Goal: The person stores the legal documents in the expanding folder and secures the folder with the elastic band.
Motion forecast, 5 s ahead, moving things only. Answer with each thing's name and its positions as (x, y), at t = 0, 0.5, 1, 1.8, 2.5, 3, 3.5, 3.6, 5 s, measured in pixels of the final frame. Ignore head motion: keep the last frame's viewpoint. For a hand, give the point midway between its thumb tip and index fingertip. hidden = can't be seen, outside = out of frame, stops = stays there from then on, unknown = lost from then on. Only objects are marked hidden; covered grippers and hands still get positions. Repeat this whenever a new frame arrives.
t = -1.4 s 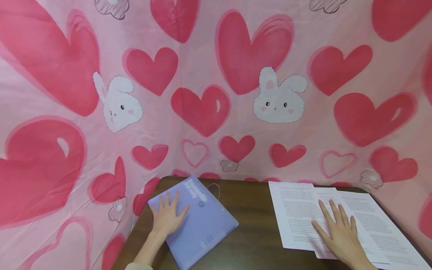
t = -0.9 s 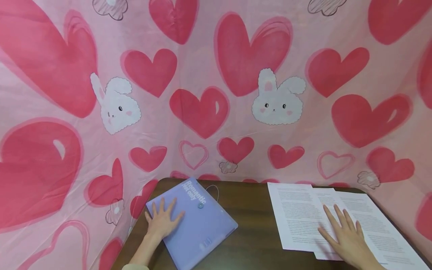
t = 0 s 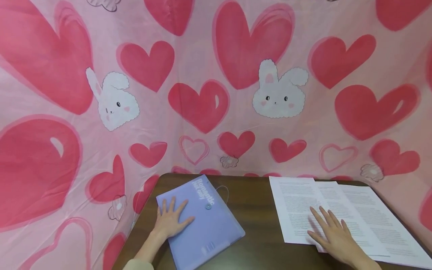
purple expanding folder: (199, 222) (205, 225) (211, 229) (222, 231) (229, 233) stops
left hand: (188, 211) (195, 215) (201, 218) (216, 218) (223, 219) unknown
right hand: (310, 221) (293, 229) (285, 236) (273, 247) (267, 257) stops

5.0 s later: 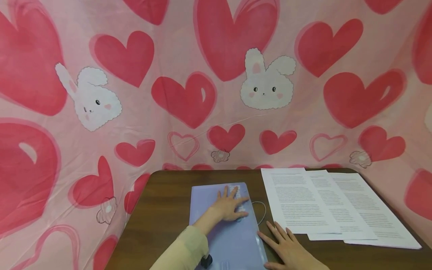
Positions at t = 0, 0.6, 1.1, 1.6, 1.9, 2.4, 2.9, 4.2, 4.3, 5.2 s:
left hand: (249, 208) (249, 207) (253, 208) (253, 205) (252, 203) (245, 202) (238, 192) (211, 178) (209, 178) (201, 179)
right hand: (260, 251) (260, 251) (260, 251) (260, 252) (260, 252) (260, 251) (260, 251) (260, 251) (261, 251) (287, 218)

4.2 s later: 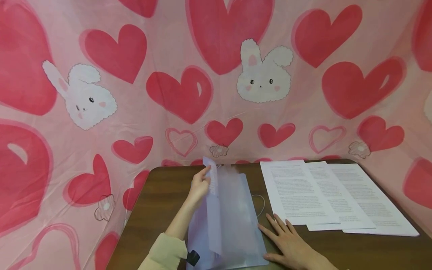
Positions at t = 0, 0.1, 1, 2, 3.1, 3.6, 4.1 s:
left hand: (209, 173) (208, 174) (200, 175) (200, 175) (204, 177) stops
right hand: (260, 244) (260, 244) (286, 212) (314, 197) (318, 205) (315, 211) (314, 210)

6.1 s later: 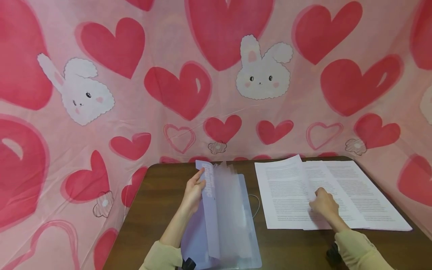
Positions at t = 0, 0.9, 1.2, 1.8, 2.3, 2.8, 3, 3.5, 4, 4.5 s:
right hand: (318, 201) (315, 198) (317, 193) (317, 194) (313, 199) (317, 200) (318, 201) (317, 199) (318, 196) (320, 193)

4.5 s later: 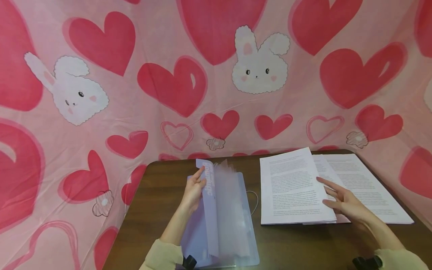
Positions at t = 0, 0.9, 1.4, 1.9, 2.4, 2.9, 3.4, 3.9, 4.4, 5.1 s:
stack of printed white documents: (292, 187) (288, 186) (281, 192) (274, 200) (268, 204) (259, 203) (255, 198) (248, 201) (237, 203) (233, 206)
right hand: (319, 189) (321, 188) (316, 193) (309, 198) (300, 201) (289, 200) (285, 194) (277, 196) (266, 204) (260, 208)

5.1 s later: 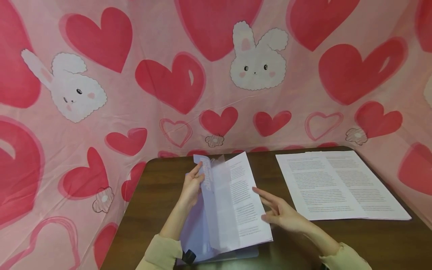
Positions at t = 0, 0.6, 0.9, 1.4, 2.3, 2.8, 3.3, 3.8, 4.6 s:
stack of printed white documents: (231, 202) (227, 204) (225, 205) stops
right hand: (258, 204) (247, 206) (242, 208) (232, 213) (261, 195) (293, 179) (323, 179) (333, 184) (338, 188)

